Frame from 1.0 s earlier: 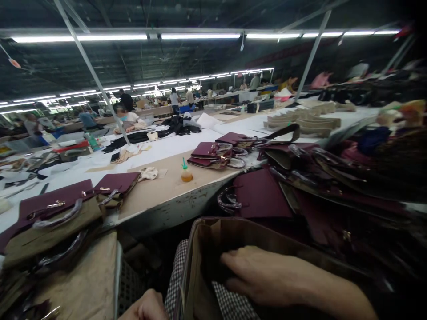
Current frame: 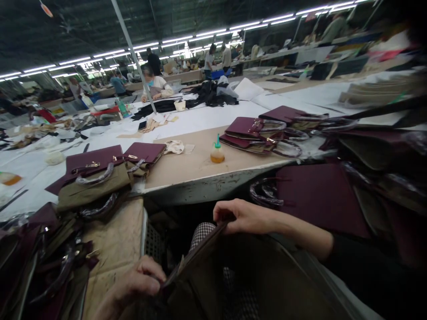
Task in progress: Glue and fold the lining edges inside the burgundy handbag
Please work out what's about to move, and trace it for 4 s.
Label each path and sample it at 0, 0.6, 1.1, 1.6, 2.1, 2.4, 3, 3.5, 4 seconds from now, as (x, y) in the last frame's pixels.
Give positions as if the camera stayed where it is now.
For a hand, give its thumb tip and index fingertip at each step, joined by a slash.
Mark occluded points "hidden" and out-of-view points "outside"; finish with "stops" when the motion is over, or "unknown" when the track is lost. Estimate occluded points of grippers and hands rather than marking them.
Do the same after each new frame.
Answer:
burgundy handbag with olive lining: (244, 280) (245, 288) (253, 301) (256, 302) (250, 298) (254, 307) (253, 310) (259, 316) (250, 314)
left hand: (160, 287)/(158, 291) (179, 272)/(182, 264) (194, 269)/(191, 283) (185, 269)/(181, 287) (156, 272)/(158, 275) (155, 275)/(156, 257) (185, 293)/(194, 297) (157, 266)/(162, 261) (184, 305)/(176, 305)
right hand: (223, 234)/(216, 223) (220, 229)/(215, 227) (223, 244)/(216, 240) (224, 249)/(227, 251) (222, 246)/(223, 244) (225, 247)/(222, 239) (215, 260)/(205, 258) (217, 265)/(214, 266) (215, 263)/(213, 255)

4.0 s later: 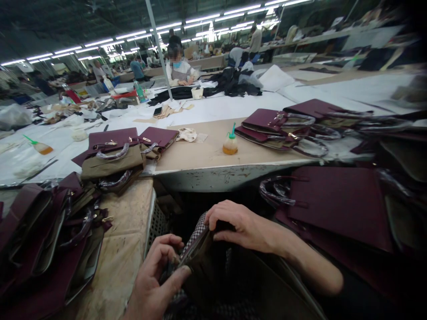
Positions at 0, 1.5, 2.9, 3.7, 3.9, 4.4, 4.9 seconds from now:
burgundy handbag with olive lining: (244, 284) (244, 267) (249, 256) (255, 261) (255, 264) (258, 275) (258, 268)
left hand: (183, 266)/(176, 266) (196, 255)/(192, 243) (206, 237)/(202, 242) (214, 234)/(214, 234) (218, 224)/(214, 235) (213, 241)/(213, 240) (229, 220)/(230, 222)
right hand: (216, 239)/(214, 232) (230, 230)/(229, 227) (229, 210)/(233, 212) (229, 212)/(232, 213) stops

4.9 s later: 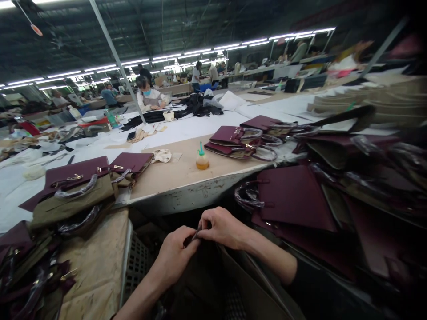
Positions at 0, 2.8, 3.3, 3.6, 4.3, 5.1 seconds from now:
burgundy handbag with olive lining: (230, 284) outside outside outside (259, 298) (238, 275)
left hand: (199, 240)/(202, 242) (208, 252)/(211, 242) (221, 280)/(238, 247) (258, 276)/(255, 265) (257, 262)/(250, 260) (228, 261)/(227, 254)
right hand: (201, 233)/(205, 234) outside outside outside outside/(305, 290) (251, 207)/(244, 203)

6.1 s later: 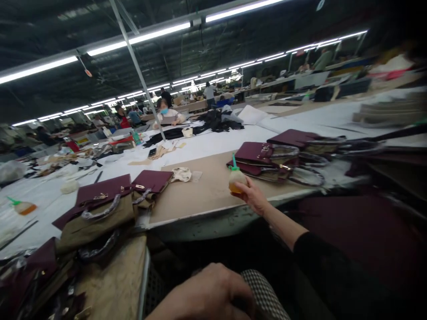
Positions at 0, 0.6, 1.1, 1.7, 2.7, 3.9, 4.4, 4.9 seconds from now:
glue squeeze bottle with green nozzle: (237, 180) outside outside outside outside (238, 185) (228, 187) (228, 187)
left hand: outside outside outside outside outside (279, 314)/(281, 314) unknown
right hand: (236, 185)/(235, 177) outside outside/(418, 303) outside outside (240, 182)/(242, 179) (235, 203)/(237, 187) outside

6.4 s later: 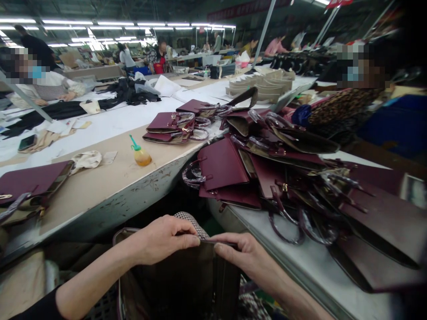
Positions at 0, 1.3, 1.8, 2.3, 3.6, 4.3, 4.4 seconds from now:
burgundy handbag with olive lining: (183, 277) (136, 236) (168, 234) (161, 256) (170, 268) (157, 275) (155, 276)
left hand: (199, 241)/(199, 249) (198, 248)/(200, 247) (161, 245)/(170, 228) (137, 238)/(139, 233) (147, 227)/(144, 231) (141, 232)/(138, 237) (141, 233)/(140, 230)

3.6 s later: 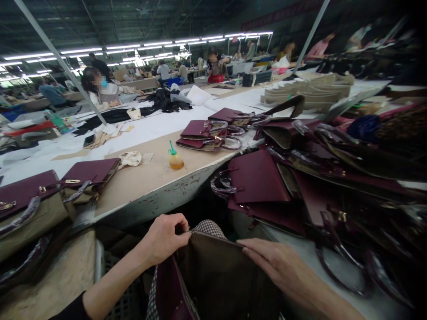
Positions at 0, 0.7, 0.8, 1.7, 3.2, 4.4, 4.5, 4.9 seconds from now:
burgundy handbag with olive lining: (213, 280) (200, 283) (198, 283) (205, 291) (218, 292) (210, 287) (208, 286) (199, 299)
left hand: (190, 231)/(187, 235) (185, 235)/(181, 239) (185, 236)/(184, 233) (161, 260)/(169, 251) (178, 257)/(180, 253) (153, 301)/(175, 273) (148, 301)/(172, 273) (151, 311)/(167, 287)
right hand: (243, 250)/(233, 246) (198, 237)/(192, 238) (197, 235)/(191, 237) (197, 240)/(193, 239) (188, 241)/(196, 244) (197, 241)/(185, 244) (196, 241)/(183, 244) (195, 254)/(188, 258)

